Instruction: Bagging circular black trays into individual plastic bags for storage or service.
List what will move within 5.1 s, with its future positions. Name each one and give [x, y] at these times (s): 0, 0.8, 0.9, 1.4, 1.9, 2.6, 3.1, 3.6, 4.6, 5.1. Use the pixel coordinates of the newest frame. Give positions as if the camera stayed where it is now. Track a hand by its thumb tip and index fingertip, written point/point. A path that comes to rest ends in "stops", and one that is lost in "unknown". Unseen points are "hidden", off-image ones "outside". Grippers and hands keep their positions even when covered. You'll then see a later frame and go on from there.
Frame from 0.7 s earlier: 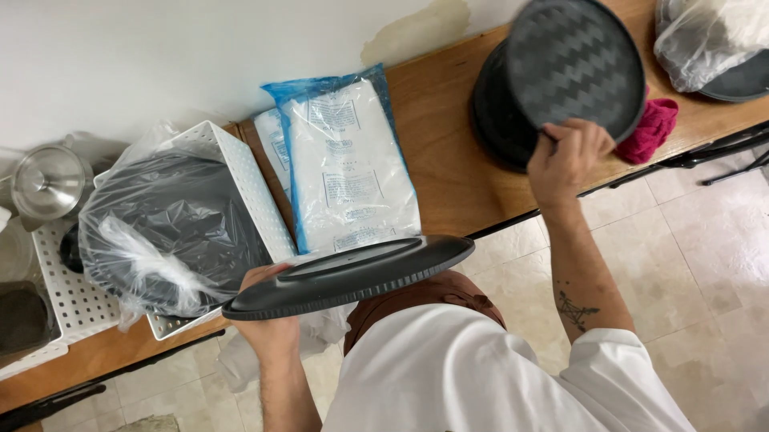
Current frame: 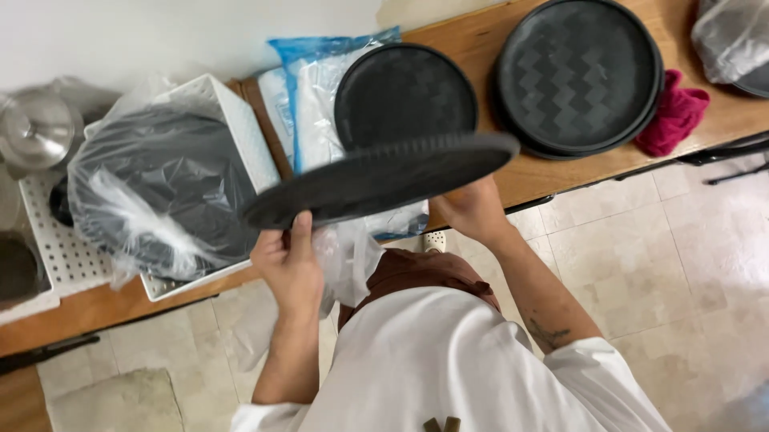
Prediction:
round black patterned tray: [382, 180] [371, 148] [371, 170] [394, 201] [460, 190] [426, 244] [417, 242] [414, 257] [399, 238] hidden
clear plastic bag: [330, 270] [339, 260] [358, 258] [352, 258] [401, 241] [426, 225] [432, 190] [432, 222] [445, 206] [463, 238]
left hand: [302, 220]/[297, 209] [287, 207]/[283, 201] [283, 209]/[278, 202] [296, 223]/[294, 231] [322, 227]/[334, 227] [372, 236]/[359, 154] [380, 231]/[385, 217] [374, 282]/[379, 266] [353, 232]/[365, 214] [350, 242]/[367, 222]
right hand: [426, 187]/[431, 191] [431, 226]/[433, 224] [454, 222]/[454, 212] [468, 213]/[475, 200] [539, 188]/[569, 216] [489, 233]/[481, 224] [606, 192]/[597, 164] [491, 264]/[460, 230] [517, 190]/[493, 206] [574, 232]/[548, 231]

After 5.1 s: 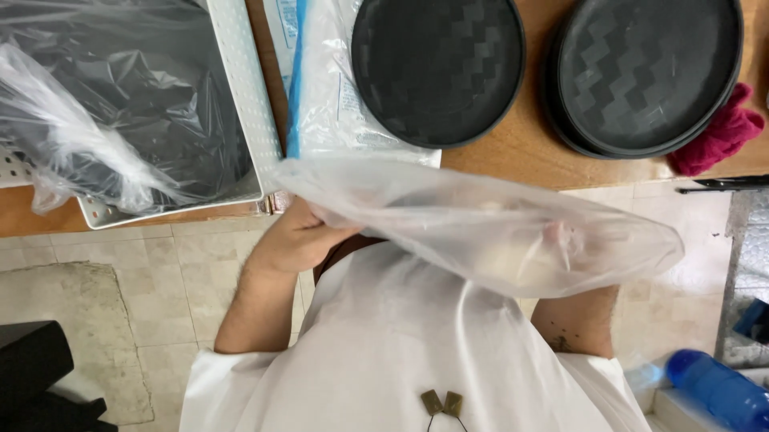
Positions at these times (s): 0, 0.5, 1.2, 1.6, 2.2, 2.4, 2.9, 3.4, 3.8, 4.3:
round black patterned tray: hidden hidden hidden [428, 236] [416, 244] [414, 249] [418, 250] [426, 244] [422, 244] [420, 232]
clear plastic bag: [475, 230] [474, 239] [463, 201] [425, 207] [421, 217] [420, 228] [419, 225] [421, 230] [418, 230] [417, 219]
left hand: [355, 221]/[380, 204] [350, 267]/[364, 269] [370, 210]/[363, 248] [362, 202]/[390, 191] [415, 178]/[438, 176] [429, 201]/[447, 168] [418, 201]/[416, 204] [419, 215]/[406, 215] [415, 196]/[401, 203] [394, 184]/[377, 198]
right hand: [582, 242]/[555, 233] [567, 256]/[539, 233] [589, 185]/[569, 182] [473, 128]/[476, 156] [440, 183]/[430, 166] [431, 207]/[417, 188] [441, 174]/[415, 184] [425, 198]/[416, 182] [433, 231]/[437, 211] [448, 192]/[443, 206]

